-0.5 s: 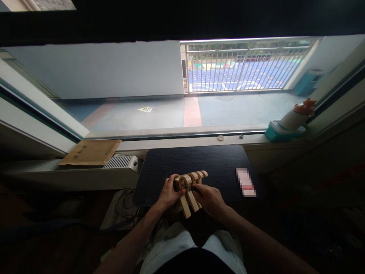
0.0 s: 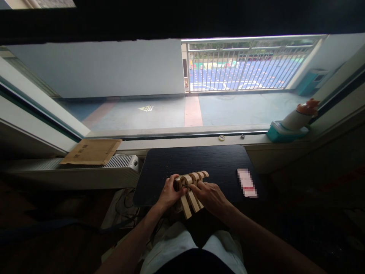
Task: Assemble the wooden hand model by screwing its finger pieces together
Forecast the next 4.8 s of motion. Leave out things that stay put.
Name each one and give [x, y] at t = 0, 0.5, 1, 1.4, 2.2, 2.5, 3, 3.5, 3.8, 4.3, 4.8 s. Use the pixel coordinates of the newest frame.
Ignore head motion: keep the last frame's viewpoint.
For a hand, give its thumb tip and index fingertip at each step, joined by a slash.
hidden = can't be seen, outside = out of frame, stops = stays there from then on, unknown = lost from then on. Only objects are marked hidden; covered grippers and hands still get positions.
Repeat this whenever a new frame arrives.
wooden hand model: [190, 190] [190, 189] [190, 189] [190, 190] [190, 192] [190, 191] [190, 192] [185, 189] [183, 189] [183, 189] [188, 191]
small black screwdriver: [195, 189] [198, 189] [195, 187] [197, 188] [198, 191] [195, 190] [198, 191] [192, 188] [185, 188] [184, 188] [193, 187]
left hand: [185, 189]/[179, 177] [184, 187]/[179, 176] [184, 187]/[179, 176] [184, 187]/[179, 176] [184, 190]/[179, 178] [184, 189]/[179, 178] [184, 189]/[179, 178] [178, 187]/[173, 178] [177, 188]/[173, 178] [177, 188]/[173, 177] [181, 189]/[176, 178]
right hand: [199, 192]/[193, 190] [196, 190]/[194, 186] [196, 189]/[194, 189] [197, 191]/[194, 186] [194, 192]/[193, 188] [199, 194]/[193, 193] [195, 192]/[194, 191] [192, 191]/[189, 188] [185, 192]/[183, 190] [184, 192]/[183, 193] [190, 187]/[189, 187]

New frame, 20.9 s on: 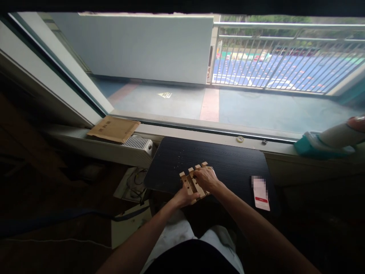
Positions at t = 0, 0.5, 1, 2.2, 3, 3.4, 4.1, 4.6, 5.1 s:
wooden hand model: [196, 182] [196, 183] [203, 177] [203, 177] [201, 178] [200, 182] [201, 183] [201, 185] [203, 186]
left hand: [197, 194]/[197, 186] [182, 182]/[186, 178] [194, 195]/[196, 189] [196, 200]/[197, 191] [197, 172]/[194, 168] [204, 176]/[200, 170] [200, 176]/[196, 165] [208, 171]/[199, 158] [210, 175]/[203, 162]
right hand: [198, 176]/[194, 178] [203, 179]/[202, 182] [206, 187]/[206, 189] [200, 189]/[200, 192] [215, 187]/[212, 189] [221, 189]/[217, 192] [221, 187]/[216, 186] [218, 182]/[214, 181] [221, 182]/[217, 185]

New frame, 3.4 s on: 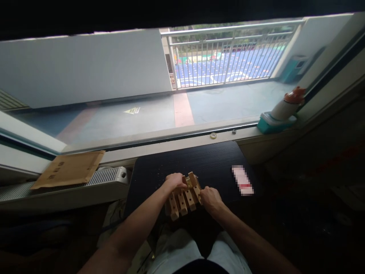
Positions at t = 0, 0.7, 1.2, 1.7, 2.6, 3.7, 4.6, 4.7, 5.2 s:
wooden hand model: [184, 196] [183, 197] [185, 198] [187, 198] [171, 196] [169, 201] [171, 199] [171, 199] [177, 186]
left hand: [186, 187]/[182, 182] [181, 189]/[176, 179] [188, 181]/[176, 170] [191, 184]/[182, 173] [165, 191]/[153, 174] [164, 203]/[147, 184] [162, 200]/[147, 182] [163, 200]/[147, 182] [169, 189]/[154, 181]
right hand: [204, 195]/[202, 199] [204, 193]/[200, 193] [200, 188]/[197, 188] [203, 187]/[201, 191] [195, 188]/[189, 184] [193, 192]/[185, 187] [201, 189]/[193, 185] [198, 190]/[193, 189] [178, 188]/[177, 188]

